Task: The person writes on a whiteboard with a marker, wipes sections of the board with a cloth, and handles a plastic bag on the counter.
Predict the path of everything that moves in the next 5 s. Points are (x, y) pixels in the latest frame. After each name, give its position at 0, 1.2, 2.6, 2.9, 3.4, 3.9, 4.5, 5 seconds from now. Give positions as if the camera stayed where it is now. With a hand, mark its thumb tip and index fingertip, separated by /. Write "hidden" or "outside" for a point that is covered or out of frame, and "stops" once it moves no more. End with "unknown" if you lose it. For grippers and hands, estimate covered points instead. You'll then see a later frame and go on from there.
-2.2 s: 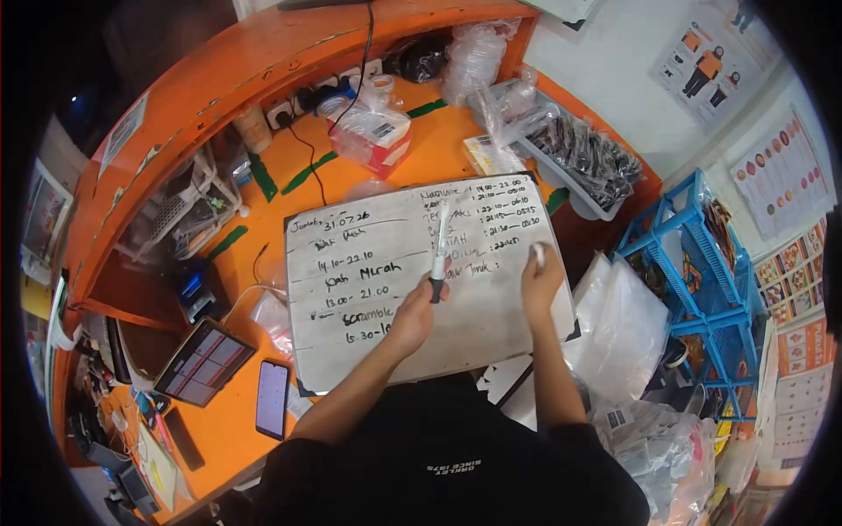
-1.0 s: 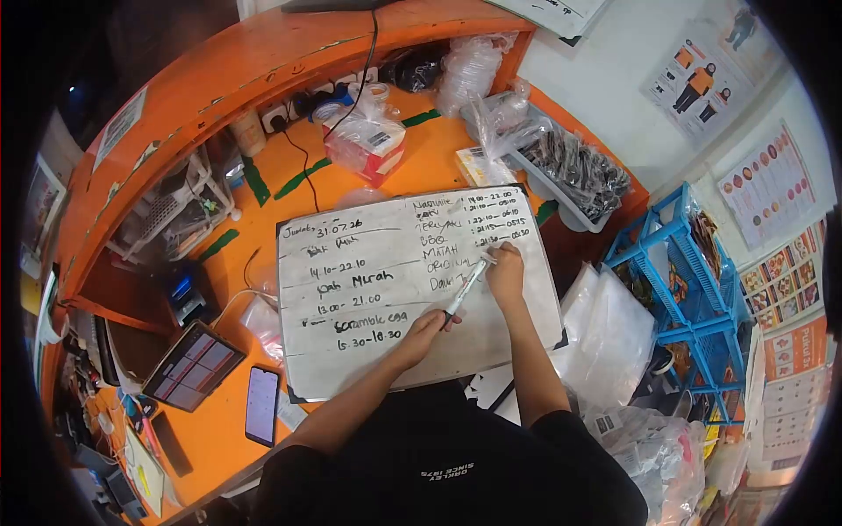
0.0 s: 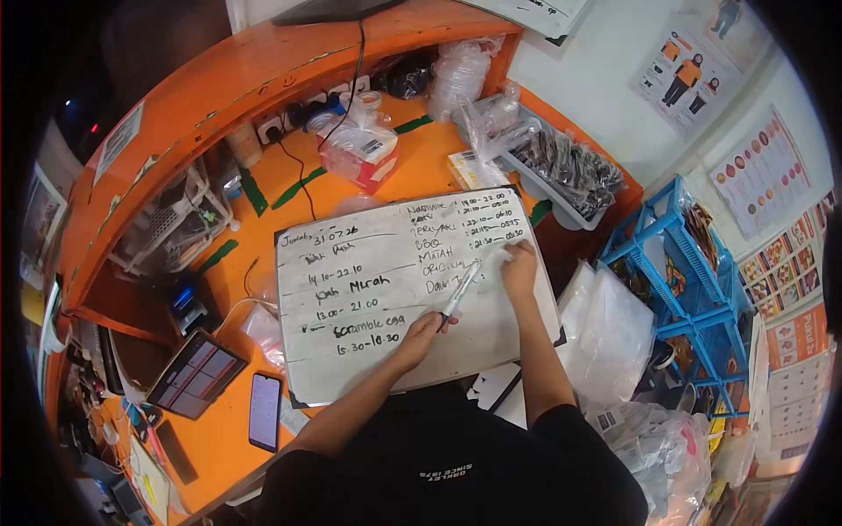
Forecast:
white marker pen: (460, 289) (461, 291) (562, 319) (553, 278) (516, 256) (505, 258) (509, 256) (513, 256)
black marker cap: (442, 321) (441, 321) hidden (431, 323) (452, 350) stops
left hand: (439, 312)/(445, 329) (438, 312)/(445, 327) (390, 335)/(402, 335) (419, 322)/(418, 333) (454, 354)/(444, 350) stops
right hand: (513, 260)/(509, 248) (498, 265)/(481, 258) (535, 314)/(529, 315) (543, 255)/(539, 250) (492, 242)/(501, 251) (482, 246)/(494, 254) (487, 246)/(497, 255) (491, 244)/(500, 254)

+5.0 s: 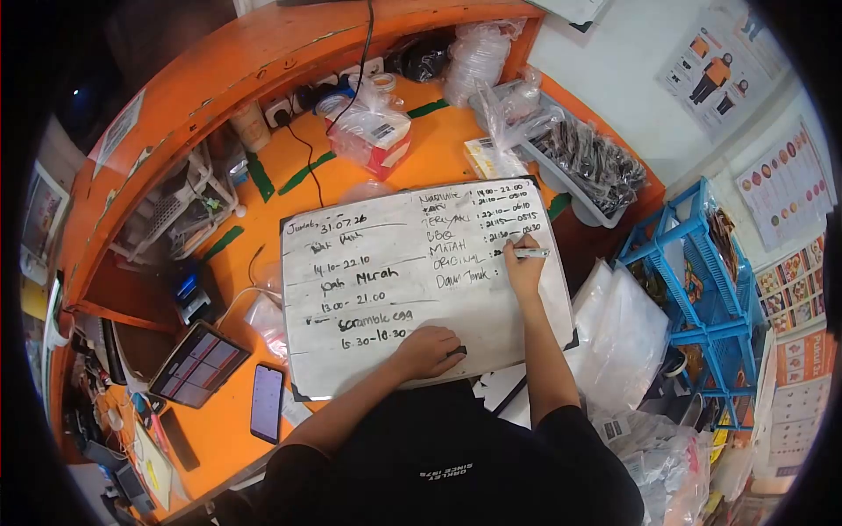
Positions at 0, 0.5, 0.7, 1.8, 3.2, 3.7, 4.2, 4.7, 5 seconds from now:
white marker pen: (529, 252) (533, 253) (535, 252) (550, 258) (554, 245) (557, 244) (561, 245) (562, 245) (557, 259)
right hand: (507, 239)/(516, 249) (513, 238)/(521, 249) (515, 237)/(521, 249) (526, 237)/(532, 251) (529, 231)/(538, 243) (535, 229)/(542, 240) (540, 230)/(546, 242) (544, 230)/(549, 242) (532, 239)/(536, 252)

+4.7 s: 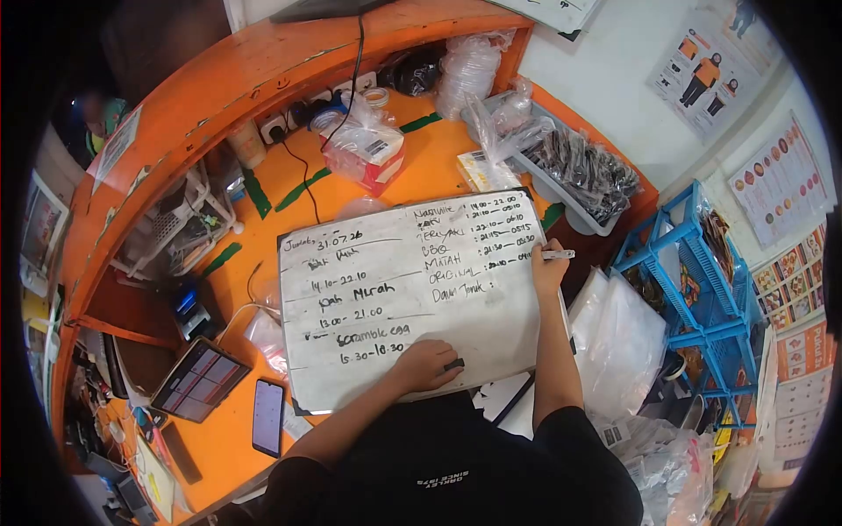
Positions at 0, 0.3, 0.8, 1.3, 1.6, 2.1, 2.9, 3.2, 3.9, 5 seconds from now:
white marker pen: (556, 255) (551, 269) (521, 281) (524, 280) (528, 279) (535, 280) (538, 277) (543, 277) (557, 283) (569, 278)
right hand: (538, 240)/(543, 253) (526, 250)/(531, 264) (498, 268)/(507, 279) (502, 267)/(511, 279) (505, 266)/(513, 278) (511, 264)/(519, 277) (516, 262)/(521, 276) (522, 261)/(528, 275) (537, 259)/(535, 274) (545, 262)/(553, 258)

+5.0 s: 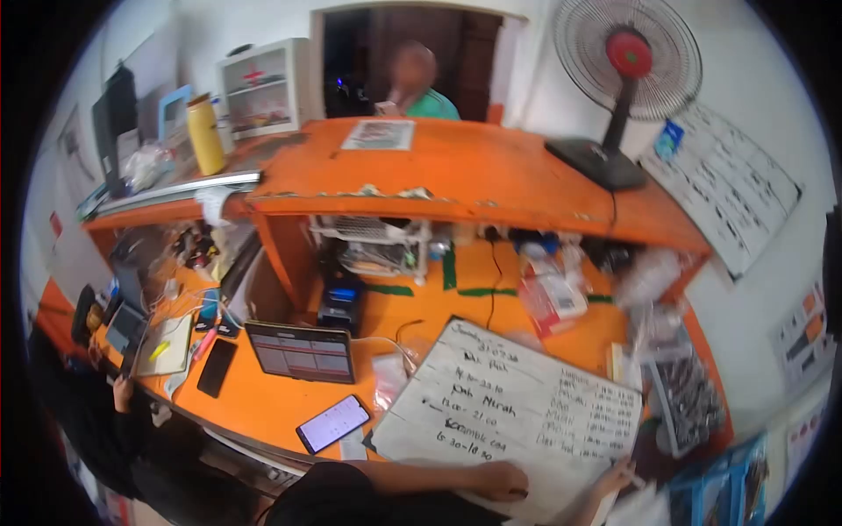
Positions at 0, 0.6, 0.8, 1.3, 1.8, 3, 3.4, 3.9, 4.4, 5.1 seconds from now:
white marker pen: (631, 477) (633, 479) (613, 469) (573, 457) (552, 449) (420, 137) (420, 140) (415, 135) (413, 144) (411, 122)
black marker cap: hidden (527, 481) (533, 449) (525, 448) (515, 444) (396, 155) (394, 155) (392, 154) (394, 157) (385, 157)
clear plastic bag with yellow-white food box: (629, 358) (629, 358) (629, 358) (629, 358) (629, 358) (629, 358) (624, 358) (643, 286) (530, 355) (428, 116)
left hand: (519, 495)/(518, 488) (528, 484)/(522, 479) (532, 454)/(536, 452) (527, 451)/(534, 445) (516, 446)/(522, 443) (396, 148)/(391, 149) (398, 152)/(391, 155) (396, 148)/(388, 150) (398, 152)/(387, 164) (385, 155)/(380, 151)
right hand: (623, 456)/(629, 457) (630, 456)/(622, 459) (606, 445)/(592, 453) (578, 436)/(553, 444) (554, 429)/(535, 439) (506, 394)/(511, 401) (629, 362)/(638, 364) (650, 293)/(654, 295) (560, 374)/(559, 349) (441, 98)/(447, 96)

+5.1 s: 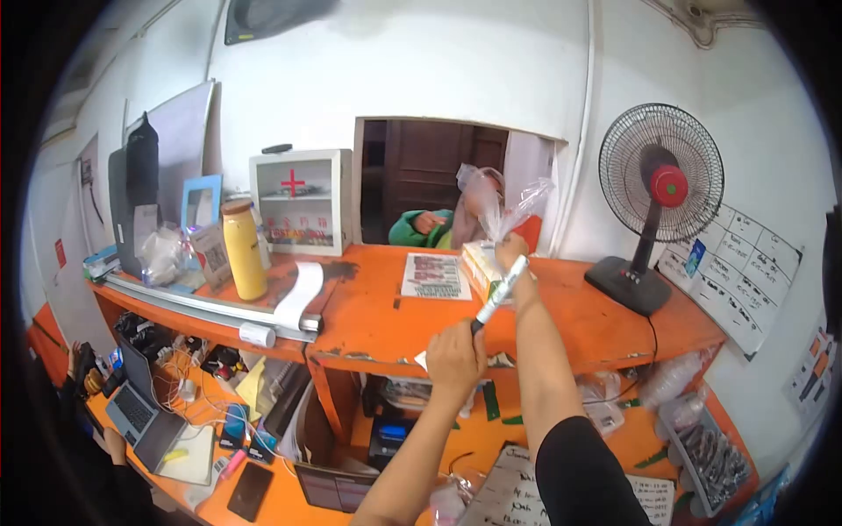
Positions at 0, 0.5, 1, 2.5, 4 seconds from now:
white marker pen: (501, 291) (510, 321) outside outside outside
black marker cap: (475, 327) (476, 355) outside (533, 336) (531, 338)
clear plastic bag with yellow-white food box: (488, 260) (539, 280) (539, 280) hidden hidden
left hand: (476, 326)/(469, 320) (502, 377)/(496, 369) outside (546, 335)/(529, 328) (544, 338)/(527, 330)
right hand: (497, 239)/(501, 236) (546, 499)/(554, 485) outside (660, 523)/outside (666, 524)/outside

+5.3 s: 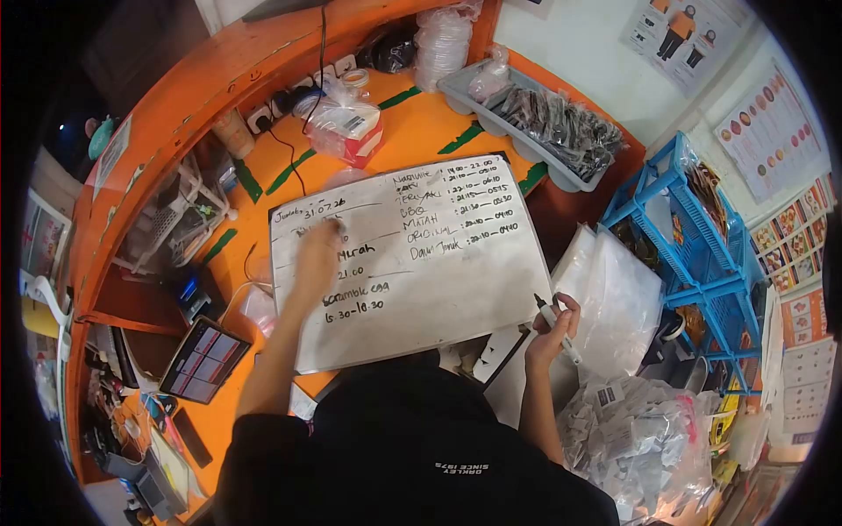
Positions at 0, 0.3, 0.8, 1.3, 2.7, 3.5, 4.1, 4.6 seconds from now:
white marker pen: (558, 329) (522, 321) (517, 312) (507, 321) (287, 147) (182, 60) stops
black marker cap: hidden (441, 313) (445, 294) (461, 309) hidden (169, 99) stops
small white wiping cloth: hidden hidden hidden hidden (489, 200) (500, 160) hidden hidden
left hand: (334, 238)/(337, 229) (445, 319)/(446, 309) (442, 300)/(450, 291) (463, 312)/(469, 303) (299, 174)/(281, 149) (175, 90)/(167, 102) stops
right hand: (568, 304)/(553, 290) (519, 303)/(496, 307) (512, 296)/(498, 295) (491, 299)/(479, 303) (477, 197)/(475, 193) (498, 155)/(498, 153) (495, 158)/(492, 157) (457, 163)/(454, 163)

